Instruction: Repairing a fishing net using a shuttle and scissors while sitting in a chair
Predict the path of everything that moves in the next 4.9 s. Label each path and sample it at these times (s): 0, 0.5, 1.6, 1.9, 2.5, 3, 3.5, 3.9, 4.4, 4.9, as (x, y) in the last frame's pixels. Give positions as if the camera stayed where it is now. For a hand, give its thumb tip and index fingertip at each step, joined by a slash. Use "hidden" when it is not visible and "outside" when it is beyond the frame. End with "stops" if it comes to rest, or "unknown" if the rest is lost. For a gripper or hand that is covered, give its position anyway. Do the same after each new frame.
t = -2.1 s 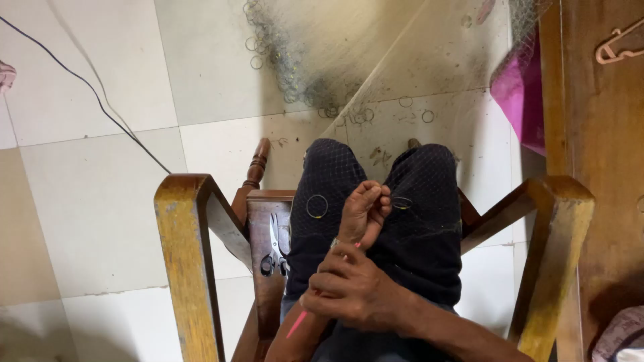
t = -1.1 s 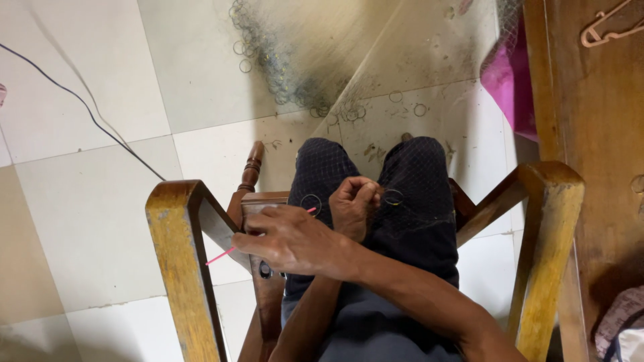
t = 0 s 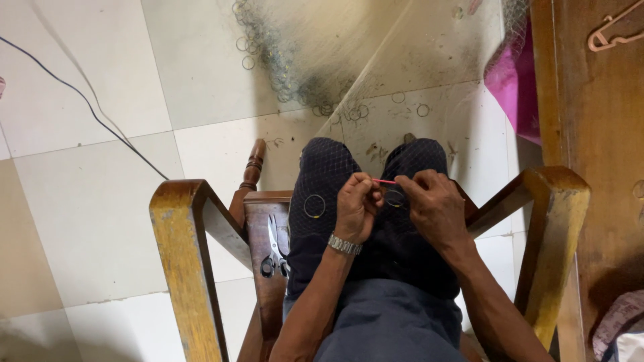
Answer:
pink netting shuttle: (415, 188) (413, 190) (416, 199) (407, 197) (391, 193) (376, 173) (366, 144) (393, 183) (424, 151) (396, 190)
right hand: (411, 187)/(399, 182) (410, 191)/(395, 183) (414, 199)/(401, 194) (408, 201)/(397, 190) (394, 192)/(387, 174) (366, 167)/(372, 167) (366, 140)/(363, 142) (398, 175)/(382, 175) (416, 157)/(406, 159) (392, 190)/(381, 191)

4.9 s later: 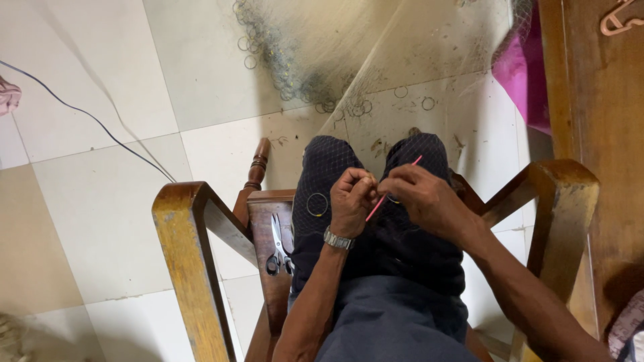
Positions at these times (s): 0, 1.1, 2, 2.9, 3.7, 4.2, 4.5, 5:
pink netting shuttle: (393, 188) (310, 296) (291, 287) (280, 282) (278, 289) (280, 284) (289, 259) (403, 185)
left hand: (371, 178)/(370, 178) (365, 184)/(364, 186) (364, 189)/(357, 189) (367, 195)/(356, 189) (368, 195)/(358, 190) (370, 196)/(362, 187) (361, 188)/(361, 190) (358, 183)/(361, 188)
right hand: (389, 188)/(379, 189) (309, 299)/(298, 299) (291, 287)/(281, 291) (280, 288)/(272, 286) (276, 291)/(265, 292) (279, 287)/(266, 287) (282, 269)/(276, 265) (402, 185)/(389, 181)

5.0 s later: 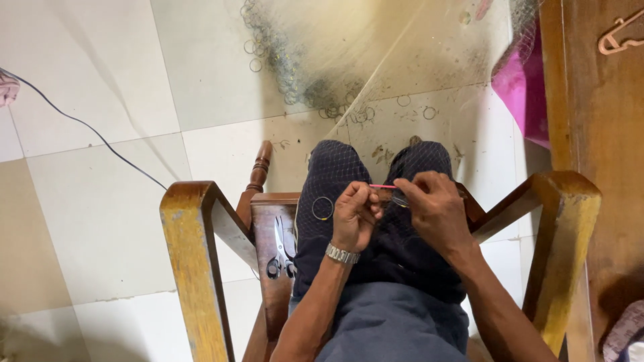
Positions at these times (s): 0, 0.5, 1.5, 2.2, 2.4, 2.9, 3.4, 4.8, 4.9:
pink netting shuttle: (411, 190) (415, 201) (411, 201) (370, 174) (357, 139) (327, 291) (331, 299) (458, 159) (433, 163)
right hand: (410, 190)/(397, 185) (414, 199)/(401, 193) (411, 206)/(400, 195) (356, 171)/(359, 174) (350, 125)/(348, 134) (322, 299)/(309, 293) (330, 302)/(315, 302) (457, 149)/(453, 135) (425, 167)/(417, 160)

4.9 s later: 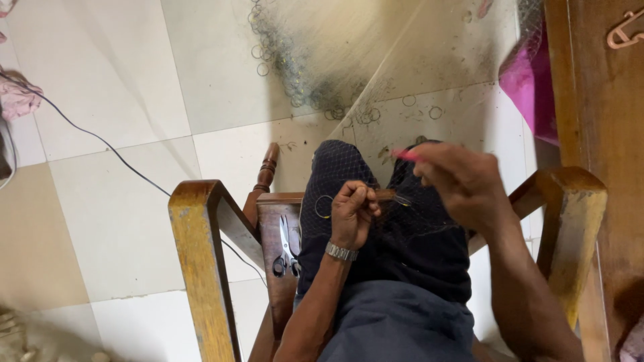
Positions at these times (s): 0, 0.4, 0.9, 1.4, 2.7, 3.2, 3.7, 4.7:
pink netting shuttle: (428, 159) (428, 176) (381, 193) (320, 285) (272, 254) (420, 187) (395, 183) (423, 185)
left hand: (364, 188)/(364, 189) (365, 187)/(364, 190) (370, 190)/(369, 194) (371, 198)/(368, 200) (377, 197)/(378, 199) (377, 194)/(375, 194) (379, 195)/(379, 199) (371, 199)/(370, 199)
right hand: (420, 164)/(412, 156) (417, 173)/(403, 178) (357, 200)/(359, 194) (318, 291)/(308, 291) (255, 263)/(250, 269) (414, 188)/(402, 182) (384, 184)/(379, 175) (409, 186)/(399, 183)

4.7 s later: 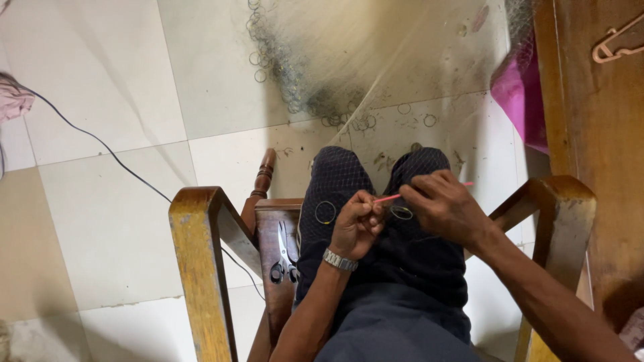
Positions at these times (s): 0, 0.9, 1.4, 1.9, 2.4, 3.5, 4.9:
pink netting shuttle: (423, 192) (424, 204) (411, 210) (423, 206) (410, 201) (334, 312) (322, 312)
right hand: (409, 193)/(399, 190) (409, 201)/(407, 202) (404, 209)/(398, 206) (418, 203)/(407, 201) (400, 200)/(395, 197) (321, 322)/(314, 324) (311, 319)/(291, 313)

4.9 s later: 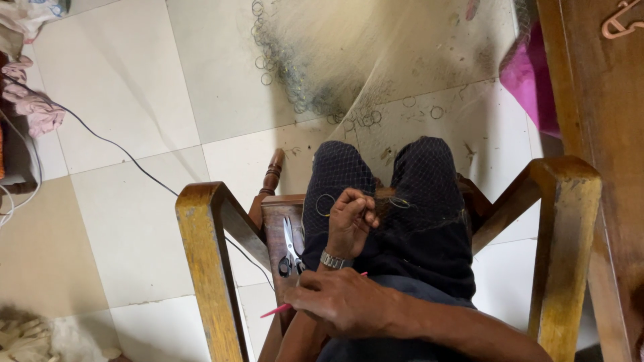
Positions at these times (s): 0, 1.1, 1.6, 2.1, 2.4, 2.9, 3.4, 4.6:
pink netting shuttle: (314, 296) (307, 283) (295, 272) (412, 170) (418, 185) (437, 179) (421, 197) (398, 195)
fine mesh fishing net: (377, 198) (379, 197) (378, 197) (379, 184) stops
left hand: (363, 201)/(362, 202) (373, 204)/(370, 194) (366, 198)/(366, 197) (369, 179)/(367, 180) (365, 182)/(363, 182) (366, 184)/(364, 185) (365, 185)/(364, 186) (373, 185)/(370, 185)
right hand: (304, 302)/(284, 296) (301, 287)/(287, 289) (276, 285)/(274, 284) (399, 170)/(391, 165) (403, 187)/(401, 185) (434, 174)/(428, 161) (408, 195)/(398, 191) (392, 195)/(388, 183)

